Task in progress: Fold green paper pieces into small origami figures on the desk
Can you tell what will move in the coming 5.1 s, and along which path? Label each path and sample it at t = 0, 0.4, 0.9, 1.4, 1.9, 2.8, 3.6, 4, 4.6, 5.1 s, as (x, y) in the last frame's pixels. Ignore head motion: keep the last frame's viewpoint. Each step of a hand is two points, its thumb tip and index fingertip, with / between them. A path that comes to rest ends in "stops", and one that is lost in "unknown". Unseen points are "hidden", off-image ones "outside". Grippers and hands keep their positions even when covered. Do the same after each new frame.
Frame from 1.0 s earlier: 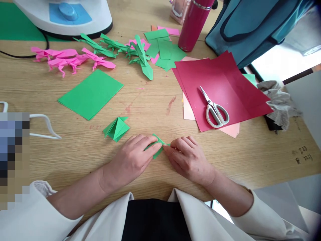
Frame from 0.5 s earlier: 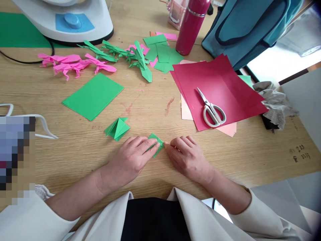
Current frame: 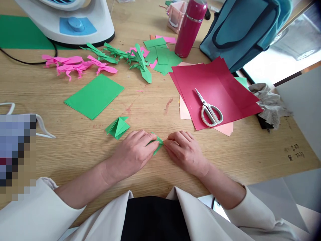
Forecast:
small folded green paper: (157, 143) (160, 145) (160, 144) (159, 142) (159, 146) (155, 151) (152, 132) (151, 139) (151, 140) (151, 136)
left hand: (155, 147)/(157, 146) (161, 142)/(159, 143) (159, 141)/(158, 144) (158, 140)/(156, 143) (158, 142)/(158, 144) (160, 149)/(164, 143) (148, 130)/(146, 126) (146, 130)/(151, 126) (151, 132)/(147, 134) (148, 131)/(146, 130)
right hand: (167, 145)/(166, 146) (167, 144)/(165, 146) (165, 144)/(164, 146) (172, 138)/(169, 140) (168, 138)/(166, 142) (167, 145)/(163, 145) (152, 125)/(153, 125) (148, 130)/(150, 133) (148, 135)/(148, 134) (148, 134)/(149, 133)

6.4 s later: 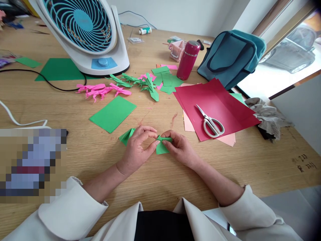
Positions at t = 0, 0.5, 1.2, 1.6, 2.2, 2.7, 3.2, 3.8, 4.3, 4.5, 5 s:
left hand: (158, 140)/(158, 140) (158, 141)/(159, 141) (158, 140)/(154, 144) (159, 141)/(155, 146) (158, 140)/(154, 145) (157, 139)/(154, 144) (158, 138)/(155, 145) (158, 139)/(156, 142) (159, 140)/(155, 146) (159, 140)/(155, 145) (161, 144)/(158, 144)
right hand: (162, 141)/(160, 142) (162, 140)/(161, 140) (160, 142)/(160, 141) (159, 150)/(161, 148) (158, 152)/(164, 149) (160, 152)/(165, 150) (158, 148)/(166, 148) (159, 146)/(165, 147) (158, 148)/(165, 149) (158, 149)/(164, 149) (158, 147)/(163, 149)

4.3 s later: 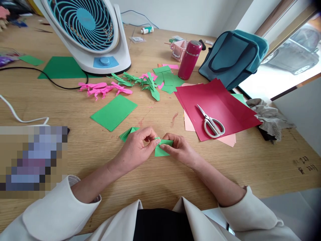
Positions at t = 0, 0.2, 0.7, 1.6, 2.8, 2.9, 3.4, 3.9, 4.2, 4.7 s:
left hand: (159, 139)/(155, 145) (159, 139)/(155, 144) (161, 143)/(158, 143) (161, 142)/(158, 145) (162, 142)/(162, 144) (161, 142)/(161, 145) (161, 139)/(161, 145) (158, 140)/(155, 143) stops

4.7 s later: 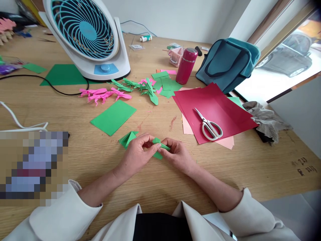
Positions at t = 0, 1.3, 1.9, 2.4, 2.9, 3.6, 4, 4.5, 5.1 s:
left hand: (159, 144)/(156, 148) (159, 148)/(162, 152) (159, 150)/(161, 154) (156, 143)/(154, 140) (156, 141)/(155, 139) (150, 143)/(154, 148) (151, 148)/(156, 152) (157, 154)/(157, 155) (158, 156)/(164, 154)
right hand: (155, 150)/(160, 152) (164, 146)/(165, 150) (163, 148)/(166, 151) (158, 149)/(161, 147) (158, 148)/(164, 150) (166, 149)/(163, 150) (162, 153)/(164, 153) (162, 155)/(164, 155) (171, 154)/(164, 152)

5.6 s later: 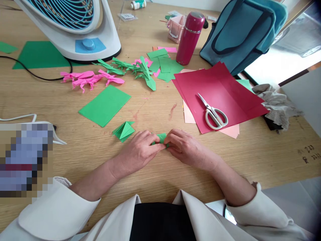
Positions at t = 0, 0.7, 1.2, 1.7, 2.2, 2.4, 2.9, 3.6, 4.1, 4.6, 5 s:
left hand: (158, 148)/(164, 147) (156, 145)/(157, 147) (155, 142)/(156, 144) (153, 141)/(156, 142) (149, 152)/(160, 147) (150, 154)/(161, 149) (149, 154)/(162, 147) (151, 156)/(164, 148) (155, 156)/(161, 146) (152, 157)/(159, 145) (151, 153)/(155, 144)
right hand: (169, 147)/(166, 148) (167, 147)/(167, 152) (167, 145)/(165, 147) (168, 145)/(159, 146) (168, 145)/(160, 146) (170, 144)/(163, 146) (176, 142)/(167, 146) (175, 143)/(165, 146) (175, 143)/(165, 145) (181, 150)/(166, 151) (181, 150)/(172, 155)

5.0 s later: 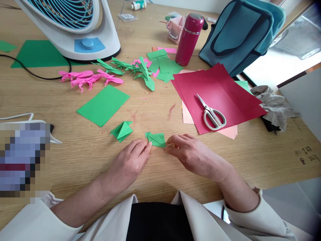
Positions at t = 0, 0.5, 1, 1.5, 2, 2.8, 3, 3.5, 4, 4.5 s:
small folded green paper: (156, 139) (158, 139) (159, 142) (159, 136) (160, 141) (161, 146) (161, 145) (163, 142) stops
left hand: (149, 153)/(153, 144) (149, 151)/(154, 144) (151, 149)/(156, 144) (154, 138)/(150, 128) (156, 140)/(154, 146) (157, 144)/(154, 151) (158, 143)/(155, 151) (157, 144)/(153, 151) stops
right hand: (179, 150)/(170, 155) (165, 141)/(164, 135) (163, 144)/(164, 140) (160, 143)/(164, 135) (155, 149)/(161, 137) (156, 149)/(158, 143) (156, 150)/(161, 144) (157, 146)/(164, 142) (158, 147)/(163, 146) (161, 142)/(164, 142)

